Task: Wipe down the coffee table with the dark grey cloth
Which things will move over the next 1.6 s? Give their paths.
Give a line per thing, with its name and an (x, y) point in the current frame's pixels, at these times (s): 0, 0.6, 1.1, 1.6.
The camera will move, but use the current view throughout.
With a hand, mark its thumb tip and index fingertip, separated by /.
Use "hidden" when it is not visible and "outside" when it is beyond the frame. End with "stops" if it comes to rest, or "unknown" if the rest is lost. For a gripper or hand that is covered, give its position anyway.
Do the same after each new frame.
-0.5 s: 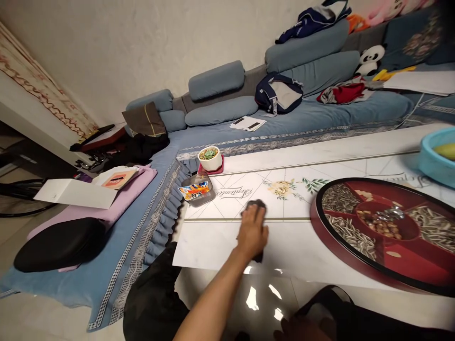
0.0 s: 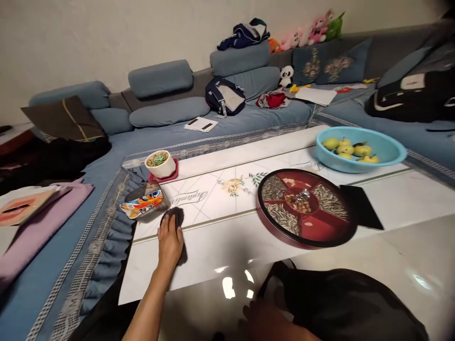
dark grey cloth: (175, 227) (202, 249) (272, 253) (159, 284)
left hand: (180, 229)/(177, 216) (204, 256)/(212, 240) (274, 270)/(286, 260) (161, 305)/(170, 287)
right hand: (249, 336)/(247, 332) outside/(255, 338) outside/(258, 334) unknown

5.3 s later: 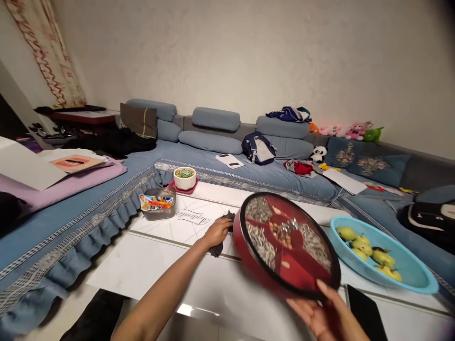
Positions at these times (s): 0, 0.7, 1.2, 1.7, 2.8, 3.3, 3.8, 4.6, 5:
dark grey cloth: (220, 237) (224, 247) (231, 243) hidden (193, 237) (125, 245) (213, 291) (227, 245) (174, 273)
round red snack tray: (286, 244) (220, 189) stops
left hand: (228, 228)/(237, 224) (227, 242)/(237, 234) (224, 232)/(228, 219) unknown
right hand: (305, 263)/(300, 261) (226, 195)/(224, 196) (234, 199)/(234, 203) (293, 285)/(282, 293) (271, 324)/(262, 322) unknown

